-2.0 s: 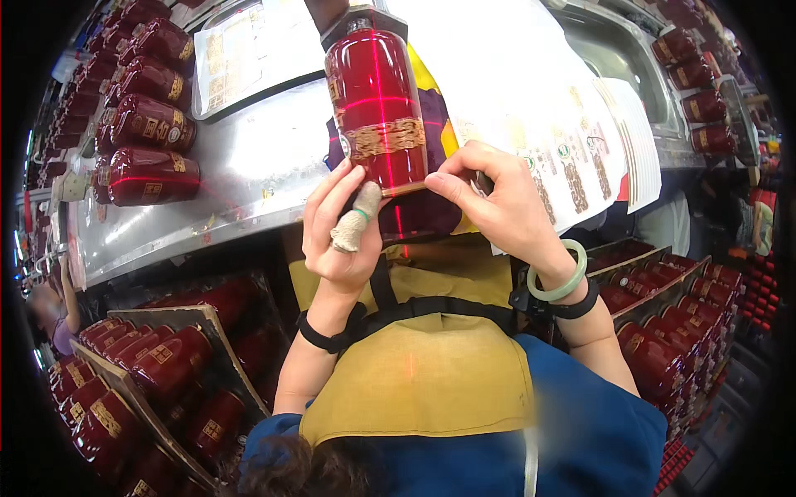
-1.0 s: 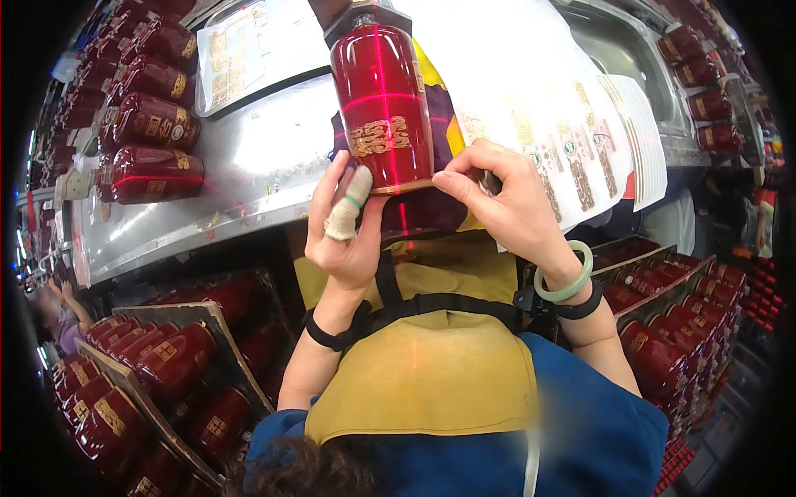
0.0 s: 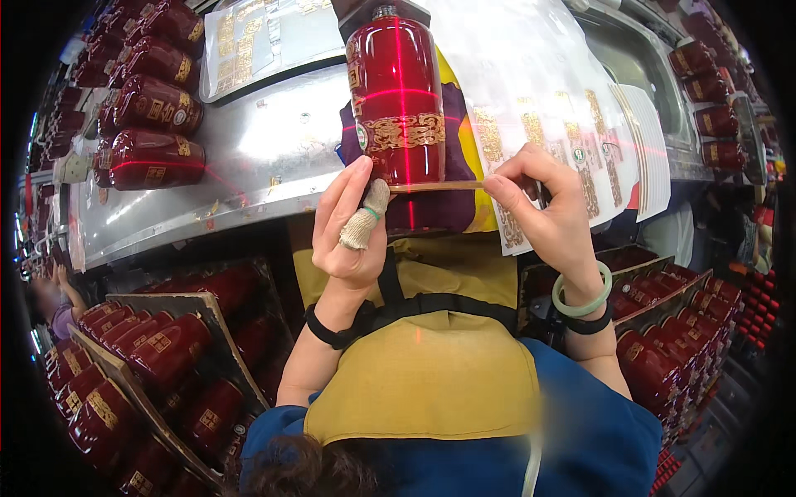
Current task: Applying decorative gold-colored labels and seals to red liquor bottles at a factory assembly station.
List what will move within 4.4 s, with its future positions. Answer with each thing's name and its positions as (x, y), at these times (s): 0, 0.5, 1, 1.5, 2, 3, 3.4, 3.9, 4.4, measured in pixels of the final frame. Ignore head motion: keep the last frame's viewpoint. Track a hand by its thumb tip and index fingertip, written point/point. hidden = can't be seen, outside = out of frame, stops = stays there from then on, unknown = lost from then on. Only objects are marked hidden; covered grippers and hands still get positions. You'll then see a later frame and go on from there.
thin gold strip: (433, 186) (433, 182) (421, 186) (427, 184) (418, 187) (419, 186) (413, 187) (422, 185) (403, 188)
dark scraper card: (537, 191) (522, 184) (509, 186) (508, 185) (501, 186) (498, 184) (490, 183) (500, 173) (471, 181)
left hand: (381, 186)/(369, 165) (389, 184)/(383, 171) (385, 183)/(375, 162) (400, 181)/(390, 163) (377, 186)/(366, 167) (384, 184)/(371, 164) (390, 181)/(378, 161) (393, 180)/(388, 161) (379, 186)/(370, 162)
right hand: (486, 185)/(497, 186) (474, 178)/(484, 180) (459, 184)/(470, 183) (458, 180)/(468, 179) (448, 180)/(459, 179) (445, 180)/(457, 177) (438, 181)/(452, 176) (452, 165)/(463, 165) (419, 176)/(446, 169)

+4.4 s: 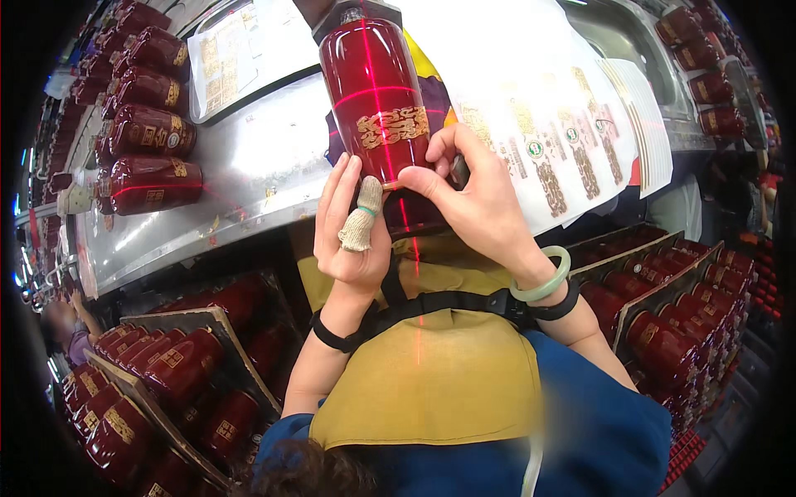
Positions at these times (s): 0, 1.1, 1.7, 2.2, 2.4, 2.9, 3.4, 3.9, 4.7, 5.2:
red liquor bottle: (374, 102) (375, 102) (370, 99) (363, 100) (360, 95) (357, 101) (364, 98) (357, 122) hidden (750, 129)
thin gold strip: (392, 186) (386, 187) (388, 182) (382, 182) (385, 181) (393, 179) (383, 181) (397, 207) hidden hidden
dark scraper card: (459, 171) (475, 183) (435, 199) (436, 200) (434, 198) (446, 194) (440, 215) (465, 43) hidden hidden
left hand: (370, 187)/(355, 164) (410, 191)/(378, 163) (375, 179)/(344, 135) (369, 181)/(342, 138) (380, 176)/(399, 129) (368, 176)/(351, 130) (363, 188)/(334, 138) (359, 82)/(372, 70) (430, 133)/(420, 61) (399, 127)/(392, 81)
right hand: (405, 172)/(433, 162) (475, 162)/(465, 149) (433, 166)/(435, 161) (436, 166)/(439, 162) (435, 166)/(438, 163) (448, 155)/(453, 153) (439, 172)/(442, 170) (429, 28)/(425, 33) (735, 93)/(734, 98) (726, 108)/(727, 113)

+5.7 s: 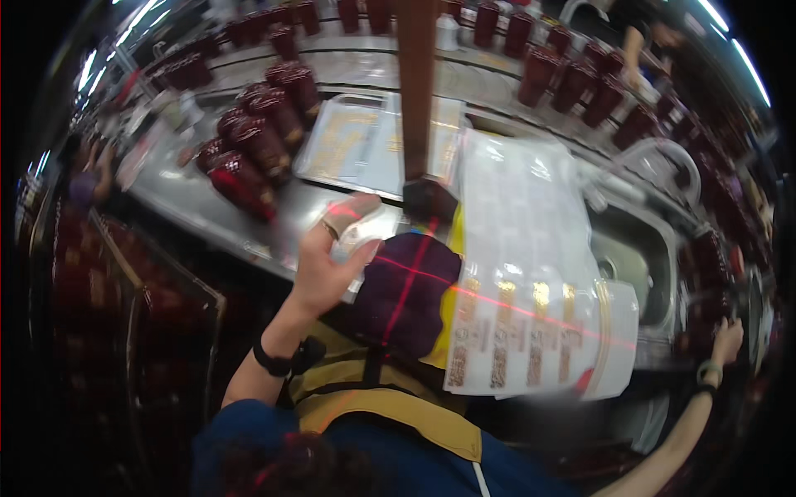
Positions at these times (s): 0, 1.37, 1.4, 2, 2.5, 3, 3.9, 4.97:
red liquor bottle: hidden (296, 202) (320, 222) (418, 263) (413, 258) (410, 257) (415, 257) hidden
thin gold strip: hidden hidden hidden hidden hidden (603, 320) (478, 305) (400, 313)
dark scraper card: hidden hidden hidden hidden hidden hidden (511, 334) (444, 332)
left hand: (374, 241)/(367, 206) (255, 198)/(267, 175) (281, 205)/(298, 185) (408, 236)/(419, 241) (405, 324)/(398, 241) (396, 308)/(396, 238) (403, 308)/(390, 239) unknown
right hand: (727, 317)/(732, 320) (350, 319)/(391, 226) (344, 330)/(392, 226) (387, 325)/(459, 254) (547, 276)/(554, 274) (610, 286)/(612, 282) (485, 313)/(492, 313) (415, 315)/(426, 320)

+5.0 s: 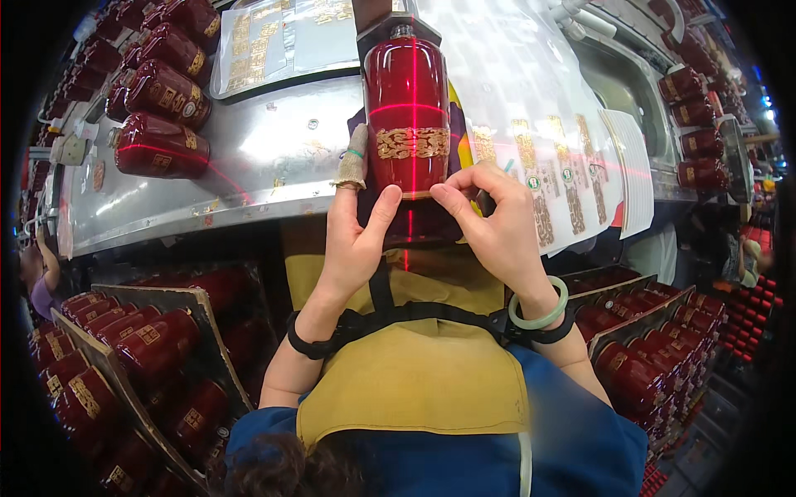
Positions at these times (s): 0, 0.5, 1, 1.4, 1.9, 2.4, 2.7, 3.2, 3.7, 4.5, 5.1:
thin gold strip: (415, 195) (416, 195) (410, 195) (418, 195) (417, 195) (425, 194) (434, 192) (428, 193) (417, 195) (426, 193) (428, 192)
dark scraper card: (480, 199) (481, 199) (477, 201) (479, 201) (480, 200) (503, 198) (496, 195) stops
right hand: (437, 190)/(451, 192) (436, 190)/(449, 194) (433, 191)/(452, 196) (432, 192)/(451, 194) (431, 190)/(449, 194) (458, 192)/(469, 192) (453, 188)/(464, 189) stops

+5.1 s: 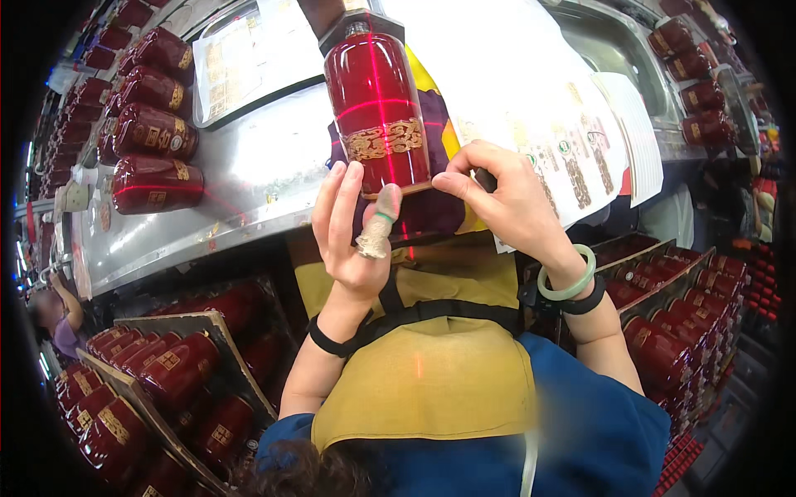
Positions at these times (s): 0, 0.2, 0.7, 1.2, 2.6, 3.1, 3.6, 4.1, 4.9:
thin gold strip: (414, 188) (408, 189) (417, 186) (412, 189) (395, 192) stops
dark scraper card: (484, 179) (482, 178) (481, 179) (481, 179) (460, 175) (462, 171) (462, 169) (464, 168) (457, 185)
left hand: (383, 192)/(372, 175) (396, 187)/(387, 172) (390, 190)/(380, 173) (381, 193)/(365, 172) (369, 194)/(365, 177) (371, 195)/(364, 176) (371, 194)/(360, 174) (371, 194)/(360, 173) (391, 199)/(357, 158)

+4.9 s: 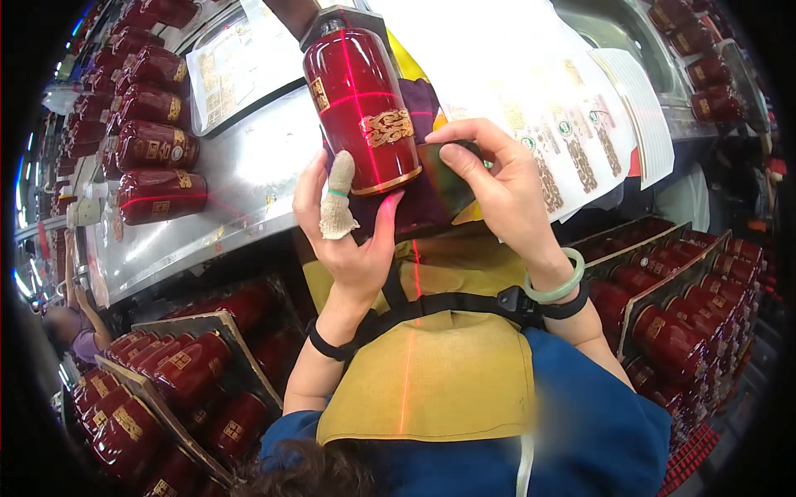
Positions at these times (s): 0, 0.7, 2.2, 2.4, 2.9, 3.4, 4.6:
red liquor bottle: (361, 109) (358, 107) (364, 106) (360, 114) (350, 126) (329, 123) (330, 105)
dark scraper card: (448, 174) (423, 193) (451, 183) (480, 128) hidden hidden hidden
left hand: (384, 192)/(343, 155) (375, 176)/(373, 131) (361, 189)/(331, 146) (375, 195)/(311, 141) (380, 183)/(319, 144) (400, 148)/(339, 110) (422, 130)/(350, 85)
right hand: (443, 153)/(434, 143) (422, 162)/(421, 153) (435, 157)/(438, 150) (488, 97)/(480, 91) (647, 46)/(648, 30) (661, 47)/(654, 26) (671, 67)/(683, 68)

